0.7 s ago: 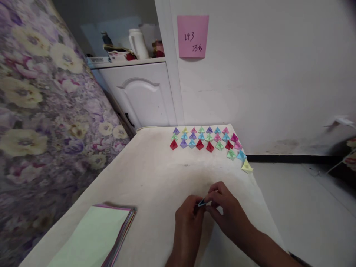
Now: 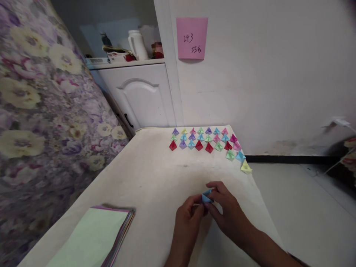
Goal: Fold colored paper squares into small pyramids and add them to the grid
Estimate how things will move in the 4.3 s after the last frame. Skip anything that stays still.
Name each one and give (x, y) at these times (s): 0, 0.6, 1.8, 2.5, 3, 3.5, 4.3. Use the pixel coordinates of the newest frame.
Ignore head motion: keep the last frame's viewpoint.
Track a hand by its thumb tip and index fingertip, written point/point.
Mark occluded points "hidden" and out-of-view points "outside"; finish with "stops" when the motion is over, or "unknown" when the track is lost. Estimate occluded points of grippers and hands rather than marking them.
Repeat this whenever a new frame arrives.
blue origami paper pyramid: (206, 197) (207, 203) (207, 200) (207, 203) (205, 203) (204, 202) (200, 202)
left hand: (205, 204)/(208, 197) (206, 204)/(204, 208) (207, 204)/(208, 202) (211, 207)/(211, 214) (209, 204)/(211, 209) (209, 204)/(210, 208) (205, 204)/(208, 206)
right hand: (211, 204)/(206, 206) (210, 209)/(205, 189) (208, 205)/(206, 205) (212, 204)/(208, 193) (212, 203)/(207, 193) (211, 202)/(209, 200) (208, 207)/(201, 209)

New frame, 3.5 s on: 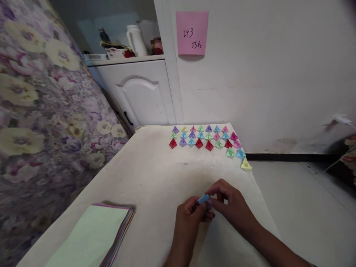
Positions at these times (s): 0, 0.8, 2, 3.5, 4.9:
left hand: (210, 202)/(211, 205) (205, 201)/(208, 203) (209, 206)/(208, 208) (208, 203)/(205, 205) (202, 197)/(205, 204)
right hand: (212, 200)/(209, 197) (208, 204)/(201, 206) (207, 197)/(211, 202) (207, 196)/(208, 202) (210, 200)/(212, 202)

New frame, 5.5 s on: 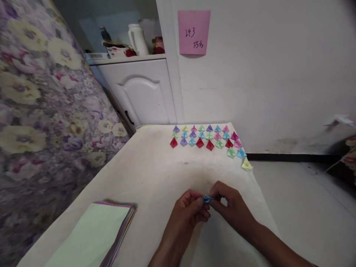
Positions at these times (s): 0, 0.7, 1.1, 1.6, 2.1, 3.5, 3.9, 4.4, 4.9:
left hand: (205, 198)/(202, 200) (204, 199)/(202, 197) (203, 200)/(206, 203) (206, 202)/(210, 206) (206, 202)/(210, 207) (204, 200)/(207, 204) stops
right hand: (211, 201)/(213, 204) (207, 199)/(212, 203) (210, 199)/(211, 196) (215, 196)/(216, 199) (216, 197)/(217, 200) (212, 196)/(216, 199) (214, 191)/(216, 195) (220, 189)/(218, 188) (220, 199)/(215, 198)

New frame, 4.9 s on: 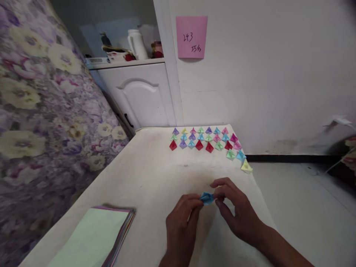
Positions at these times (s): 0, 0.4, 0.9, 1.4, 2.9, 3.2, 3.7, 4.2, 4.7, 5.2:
blue origami paper pyramid: (207, 199) (207, 199) (209, 202) (210, 203) (209, 205) (210, 205) (209, 207) (210, 204) (206, 209) (206, 210)
left hand: (200, 207)/(204, 206) (199, 210)/(206, 209) (201, 212)/(208, 212) (204, 214)/(210, 214) (205, 212)/(212, 211) (204, 210)/(210, 207) (205, 212)/(211, 213) (205, 206)/(205, 206) (201, 216)/(207, 211) (201, 214)/(206, 213)
right hand: (220, 202)/(215, 201) (219, 205)/(213, 201) (218, 208)/(212, 205) (221, 211)/(213, 206) (218, 208)/(213, 210) (218, 207)/(214, 209) (217, 211)/(212, 213) (219, 206)/(215, 208) (217, 213)/(211, 213) (212, 212)/(209, 216)

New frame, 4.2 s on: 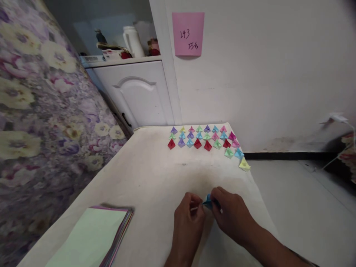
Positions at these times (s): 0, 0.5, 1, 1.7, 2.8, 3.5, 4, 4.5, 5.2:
blue origami paper pyramid: (208, 202) (204, 207) (204, 209) (204, 214) (208, 214) (206, 212) hidden hidden (208, 208)
left hand: (202, 204)/(203, 204) (199, 214)/(205, 209) (199, 212)/(204, 211) (196, 208)/(200, 211) (194, 203)/(197, 211) (199, 216)/(211, 216) (203, 217)/(207, 218) (200, 220)/(207, 221) (201, 207)/(204, 209)
right hand: (217, 204)/(213, 206) (215, 211)/(209, 211) (210, 210)/(207, 214) (210, 211)/(209, 216) (220, 204)/(216, 204) (215, 213)/(211, 212) (211, 210)/(209, 215) (211, 210)/(209, 214) (213, 205)/(211, 206)

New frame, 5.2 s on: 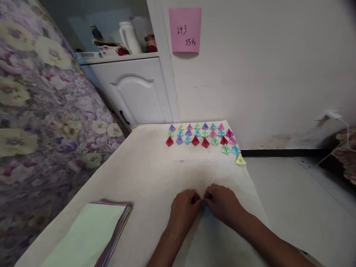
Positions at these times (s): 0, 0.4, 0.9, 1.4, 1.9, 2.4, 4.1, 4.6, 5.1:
blue origami paper pyramid: (204, 202) (203, 204) (204, 208) (200, 207) (203, 201) (219, 178) (215, 149) stops
left hand: (198, 201)/(200, 204) (196, 202)/(201, 205) (192, 194)/(195, 205) (191, 197)/(191, 208) (191, 197)/(193, 205) (193, 196)/(194, 205) unknown
right hand: (208, 199)/(207, 200) (210, 199)/(207, 202) (214, 195)/(209, 195) (206, 202)/(205, 209) (209, 198)/(207, 202) (223, 177)/(225, 180) (217, 147)/(220, 144) unknown

